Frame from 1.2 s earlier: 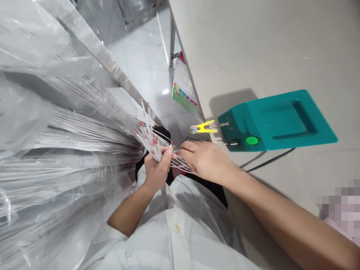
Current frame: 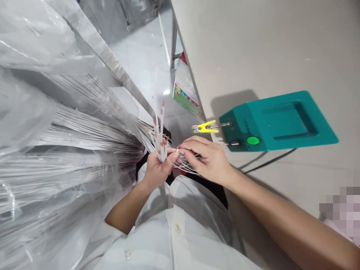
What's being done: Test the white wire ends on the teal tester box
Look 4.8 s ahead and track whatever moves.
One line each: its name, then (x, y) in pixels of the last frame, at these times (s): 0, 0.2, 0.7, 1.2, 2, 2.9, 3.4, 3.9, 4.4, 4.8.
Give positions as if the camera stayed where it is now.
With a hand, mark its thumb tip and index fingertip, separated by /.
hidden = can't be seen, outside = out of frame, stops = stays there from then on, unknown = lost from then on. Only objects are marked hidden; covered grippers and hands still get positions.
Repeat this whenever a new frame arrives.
bundle of white wires with copper ends: (161, 147) (164, 146) (168, 134) (179, 131) (168, 135) (164, 148) (173, 151) (151, 145) (160, 146) (169, 149)
left hand: (177, 153)/(178, 155) (178, 150)/(178, 150) (186, 136)/(184, 126) (195, 135)/(191, 123) (185, 138)/(181, 129) (175, 153)/(178, 154) (183, 160)/(185, 161) (163, 142)/(171, 144) (174, 149)/(177, 147) (180, 154)/(181, 154)
right hand: (184, 150)/(178, 150) (189, 149)/(186, 147) (214, 126)/(215, 131) (216, 125)/(220, 133) (199, 142)/(197, 127) (182, 150)/(179, 144) (179, 157)/(174, 154) (181, 152)/(181, 155) (182, 153)/(177, 151) (181, 154)/(178, 154)

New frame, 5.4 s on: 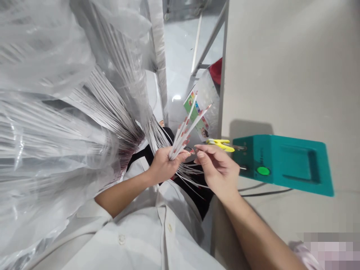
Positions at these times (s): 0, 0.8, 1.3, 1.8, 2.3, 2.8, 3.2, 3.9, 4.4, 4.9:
bundle of white wires with copper ends: (177, 146) (176, 149) (173, 148) (175, 151) (169, 147) (172, 149) (168, 148) (176, 150) (169, 149) (173, 144)
left hand: (188, 154)/(189, 157) (189, 157)/(190, 157) (186, 154)/(187, 155) (191, 163)/(187, 167) (189, 157)/(189, 160) (191, 155)/(187, 160) (186, 152)/(183, 157) (188, 159)/(188, 160) (184, 155)/(185, 158) (188, 153)/(187, 144)
right hand: (199, 155)/(196, 150) (192, 155)/(192, 157) (200, 153)/(198, 150) (191, 163)/(188, 162) (192, 157)/(190, 155) (194, 158)/(190, 156) (193, 160)/(189, 160) (194, 160)/(190, 162) (193, 155)/(187, 154) (212, 155)/(213, 149)

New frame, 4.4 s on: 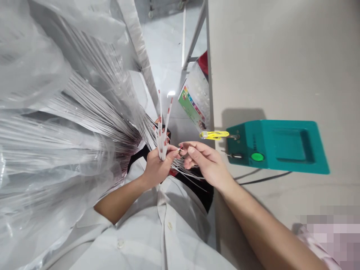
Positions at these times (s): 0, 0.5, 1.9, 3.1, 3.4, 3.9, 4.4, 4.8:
bundle of white wires with copper ends: (163, 147) (167, 142) (184, 132) (170, 142) (186, 148) (163, 135) (168, 138) (173, 142)
left hand: (178, 151)/(179, 154) (181, 150)/(181, 140) (200, 140)/(200, 128) (186, 152)/(187, 152) (197, 162)/(191, 163) (181, 138)/(182, 143) (188, 146)/(186, 145) (191, 153)/(189, 154)
right hand: (185, 150)/(181, 150) (204, 149)/(205, 142) (216, 138)/(216, 120) (201, 150)/(200, 143) (193, 153)/(189, 152) (197, 149)/(196, 152) (196, 151)/(189, 148) (194, 152)/(191, 151)

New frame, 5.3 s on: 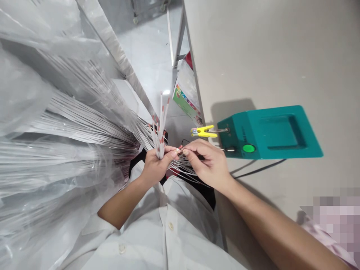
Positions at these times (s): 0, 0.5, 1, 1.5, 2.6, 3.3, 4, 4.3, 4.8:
bundle of white wires with copper ends: (160, 146) (167, 151) (160, 148) (160, 148) (157, 144) (157, 145) (159, 148) (164, 152) (159, 148)
left hand: (178, 152)/(180, 157) (182, 160)/(181, 163) (179, 158)/(180, 161) (179, 154)/(178, 157) (178, 147)/(173, 150) (176, 149)/(173, 151) (178, 154)/(176, 158) (177, 159)/(177, 162) (174, 155)/(173, 157)
right hand: (186, 151)/(183, 155) (183, 158)/(180, 158) (183, 156)/(180, 158) (184, 152)/(181, 154) (187, 150)/(182, 155) (188, 149)/(184, 151) (181, 154)/(176, 149) (182, 158)/(178, 157) (181, 154)/(176, 150)

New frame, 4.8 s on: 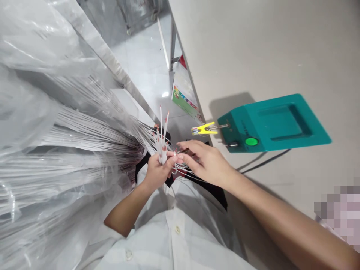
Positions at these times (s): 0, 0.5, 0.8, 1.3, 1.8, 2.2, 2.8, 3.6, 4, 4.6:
bundle of white wires with copper ends: (161, 151) (166, 143) (172, 136) (176, 132) (178, 133) (165, 137) (159, 147) (173, 149) (154, 143) (170, 151)
left hand: (177, 156)/(176, 158) (181, 148)/(178, 138) (187, 141)/(184, 130) (193, 136)/(191, 124) (194, 137)/(190, 124) (182, 142)/(179, 138) (178, 155)/(181, 158) (190, 162)/(183, 167) (168, 144)/(174, 142) (178, 161)/(175, 168)
right hand: (184, 155)/(178, 151) (201, 145)/(199, 135) (212, 130)/(208, 126) (212, 126)/(214, 130) (202, 135)/(199, 120) (204, 141)/(197, 131) (181, 153)/(179, 152) (179, 152)/(177, 154) (182, 151)/(179, 151) (182, 160)/(177, 160)

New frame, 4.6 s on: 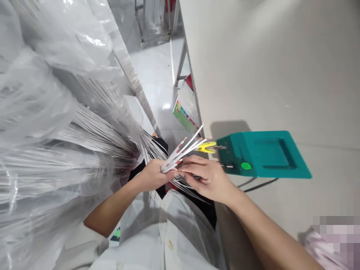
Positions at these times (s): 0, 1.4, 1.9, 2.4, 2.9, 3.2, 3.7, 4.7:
bundle of white wires with copper ends: (172, 162) (165, 158) (166, 160) (165, 158) (164, 157) (162, 156) (167, 159) (168, 160)
left hand: (178, 173)/(175, 179) (183, 173)/(177, 175) (184, 173)/(182, 175) (181, 170)/(179, 173) (182, 166)/(180, 168) (178, 163)/(176, 165) (185, 167)/(184, 169) (180, 171)/(179, 173)
right hand: (183, 173)/(178, 172) (185, 171)/(181, 171) (187, 167)/(183, 174) (188, 165)/(182, 167) (191, 165)/(185, 166) (192, 161)/(185, 160) (192, 162)/(188, 168) (185, 170)/(185, 172)

